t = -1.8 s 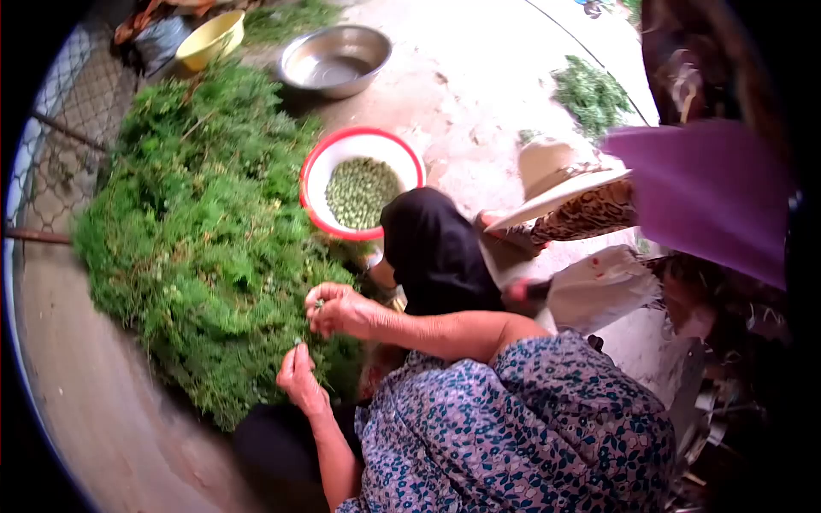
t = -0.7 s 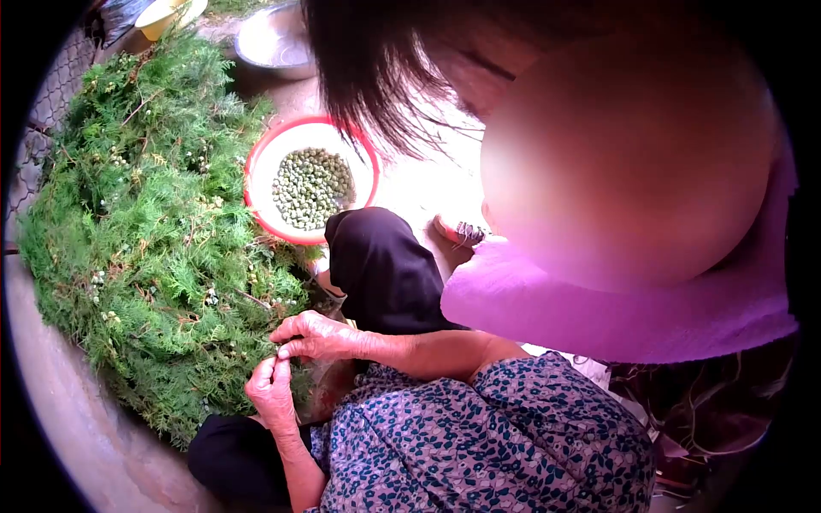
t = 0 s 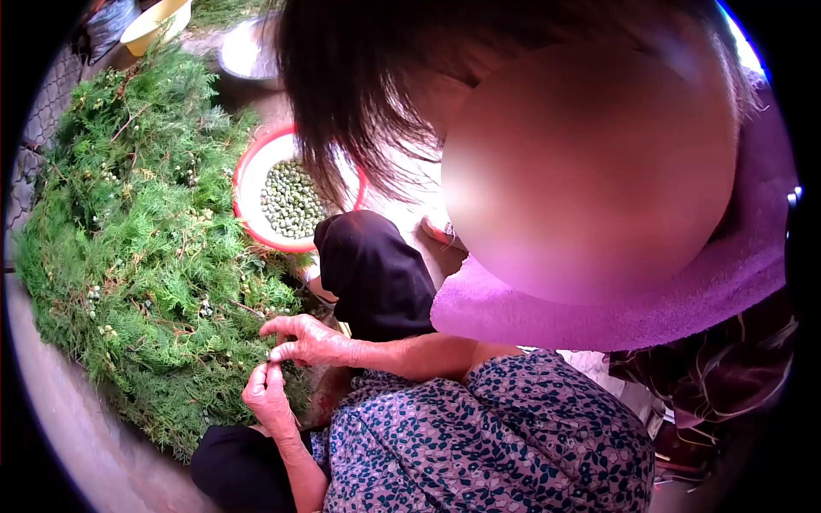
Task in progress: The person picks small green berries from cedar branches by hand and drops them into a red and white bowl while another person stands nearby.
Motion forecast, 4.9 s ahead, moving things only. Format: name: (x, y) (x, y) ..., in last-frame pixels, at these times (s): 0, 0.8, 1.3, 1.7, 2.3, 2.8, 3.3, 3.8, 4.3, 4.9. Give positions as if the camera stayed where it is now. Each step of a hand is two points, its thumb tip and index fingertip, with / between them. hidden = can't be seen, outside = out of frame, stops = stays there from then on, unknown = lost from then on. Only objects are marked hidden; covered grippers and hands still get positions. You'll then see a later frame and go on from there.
green cedar sprig: (277, 362) (282, 359) (295, 358) (296, 352) (289, 350) (293, 352) (295, 354) (291, 355) (290, 345) (289, 347)
left hand: (274, 364)/(275, 368) (282, 361)/(280, 370) (293, 357)/(291, 360) (293, 357)/(293, 360) (291, 356)/(290, 355) (295, 357)/(295, 358) (296, 357)/(295, 364) (290, 355)/(289, 361) (285, 350)/(286, 355) (281, 353)/(287, 357)
right hand: (271, 355)/(269, 346) (281, 359)/(275, 342) (291, 352)/(293, 344) (294, 351)/(294, 340) (289, 352)/(289, 339) (294, 350)/(287, 335) (295, 352)/(292, 341) (291, 350)/(292, 344) (289, 325)/(291, 329) (289, 339)/(292, 346)

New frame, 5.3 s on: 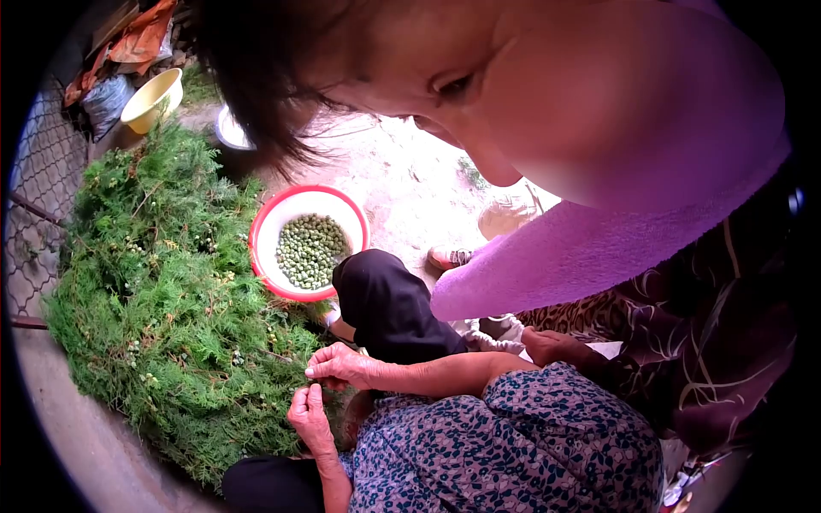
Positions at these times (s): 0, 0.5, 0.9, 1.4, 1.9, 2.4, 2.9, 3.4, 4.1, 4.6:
green cedar sprig: (314, 382) (311, 379) (301, 385) (298, 386) (298, 387) (296, 380) (297, 376) (296, 371) (278, 373) (294, 375)
left hand: (314, 387)/(316, 393) (317, 388)/(316, 390) (309, 392)/(309, 393) (308, 392)/(308, 394) (306, 395)/(309, 398) (291, 391)/(297, 393) (288, 391)/(293, 389) (292, 378)/(285, 372) (283, 399)/(275, 382) (311, 393)/(306, 386)
right hand: (306, 370)/(314, 376) (306, 362)/(317, 363) (318, 326)/(314, 338) (325, 320)/(321, 327) (342, 272)/(328, 257) (309, 378)/(320, 394) (310, 379)/(304, 366) (316, 385)/(302, 367) (315, 342)/(310, 336) (308, 380)/(301, 368)

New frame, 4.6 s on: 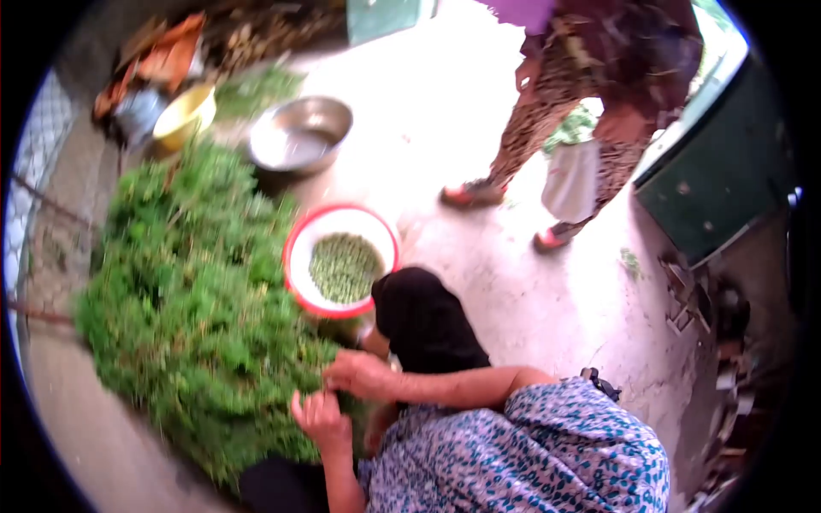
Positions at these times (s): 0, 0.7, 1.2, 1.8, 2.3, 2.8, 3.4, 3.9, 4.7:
green cedar sprig: (321, 382) (330, 390) (324, 386) (334, 384) (333, 399) (334, 393) (337, 389) (338, 382) (339, 382)
left hand: (336, 400)/(331, 394) (337, 400)/(337, 396) (334, 407)/(324, 396) (329, 404)/(333, 391) (334, 414)/(332, 401) (333, 403)/(330, 394) (338, 398)/(335, 388) (338, 405)/(335, 384) (345, 397)/(331, 375)
right hand: (334, 387)/(328, 376) (339, 393)/(332, 385) (337, 353)/(336, 353) (344, 380)/(333, 376) (344, 398)/(336, 393) (341, 395)/(337, 386) (346, 390)/(343, 380) (358, 363)/(350, 362) (340, 389)/(337, 394)

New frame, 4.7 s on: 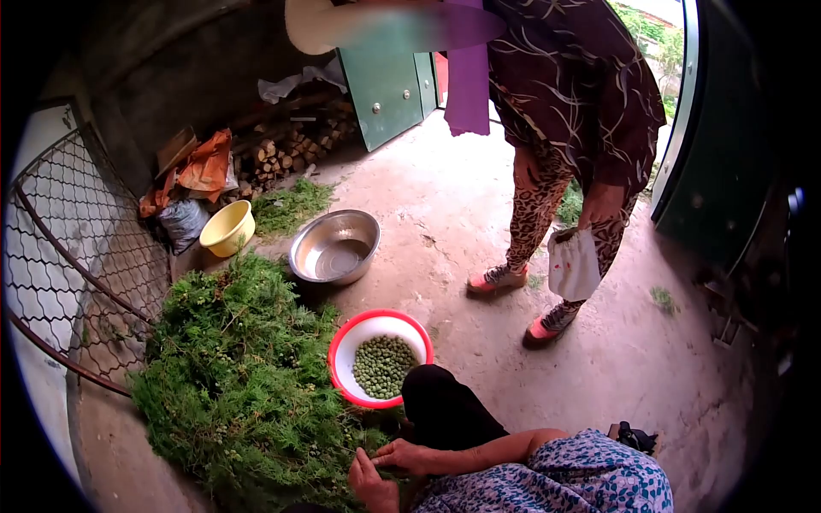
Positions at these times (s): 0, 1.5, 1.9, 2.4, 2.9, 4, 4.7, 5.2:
green cedar sprig: (371, 457) (362, 473) (359, 473) (359, 476) (363, 466) (364, 470) (361, 465) (357, 465)
left hand: (375, 468)/(363, 451) (358, 476)/(368, 479) (349, 475)/(361, 471) (339, 474)/(346, 471) (361, 474)/(360, 469) (365, 475)/(372, 478) (363, 472)/(369, 474) (362, 472)/(367, 472)
right hand: (372, 462)/(370, 467) (370, 477)/(372, 474) (373, 490)/(373, 486) (380, 491)/(386, 488) (368, 462)/(363, 464) (372, 468)/(365, 468) (364, 468)/(373, 468) (361, 466)/(374, 468)

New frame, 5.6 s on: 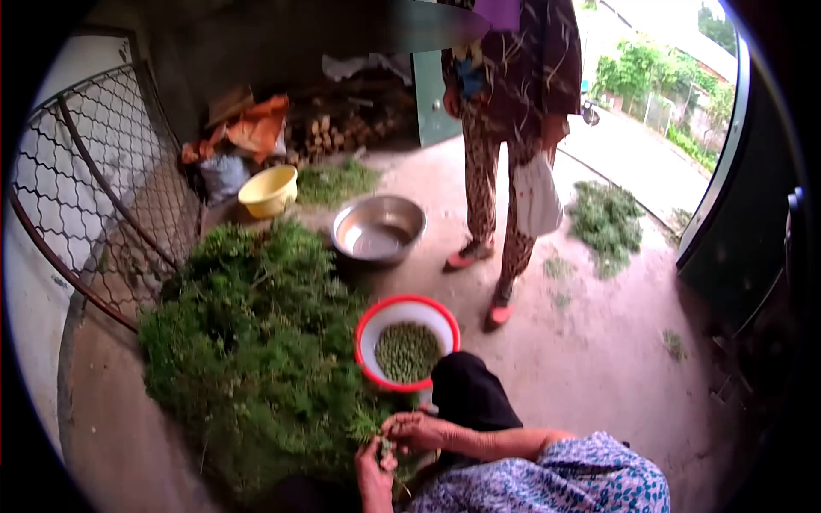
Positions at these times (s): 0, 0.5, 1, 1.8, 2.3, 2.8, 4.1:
green cedar sprig: (378, 433) (382, 443) (386, 443) (376, 446) (370, 449) (373, 454) (393, 357)
left hand: (375, 439)/(379, 440) (377, 445)/(381, 447) (385, 444)/(384, 442) (379, 443)/(381, 440) (367, 444)/(364, 453) (366, 452)/(365, 458) (380, 353)/(384, 355)
right hand: (393, 427)/(386, 432) (388, 436)/(378, 435) (389, 437)/(384, 440) (381, 442)/(382, 445) (394, 427)/(394, 430) (411, 360)/(417, 346) (409, 375)/(404, 373)

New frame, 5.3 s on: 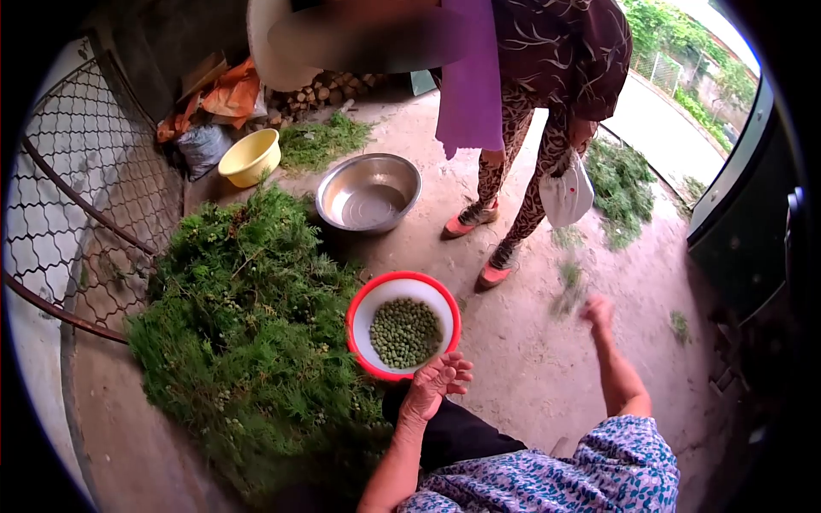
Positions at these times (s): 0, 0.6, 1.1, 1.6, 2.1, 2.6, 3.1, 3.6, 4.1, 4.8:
left hand: (452, 371)/(462, 359) (412, 368)/(424, 349) (423, 377)/(436, 356) (423, 378)/(435, 356) (425, 379)/(436, 356) (427, 378)/(438, 355) (429, 380)/(441, 358) (422, 384)/(434, 362) (368, 451)/(376, 435) (391, 469)/(394, 457)
right hand: (591, 301)/(586, 300) (455, 393)/(451, 397) (428, 437)/(423, 431) (426, 437)/(422, 430) (426, 435)/(422, 431) (428, 434)/(423, 430) (428, 437)/(425, 430) (425, 440)/(422, 434) (435, 435)/(435, 431) (435, 432)/(435, 431)

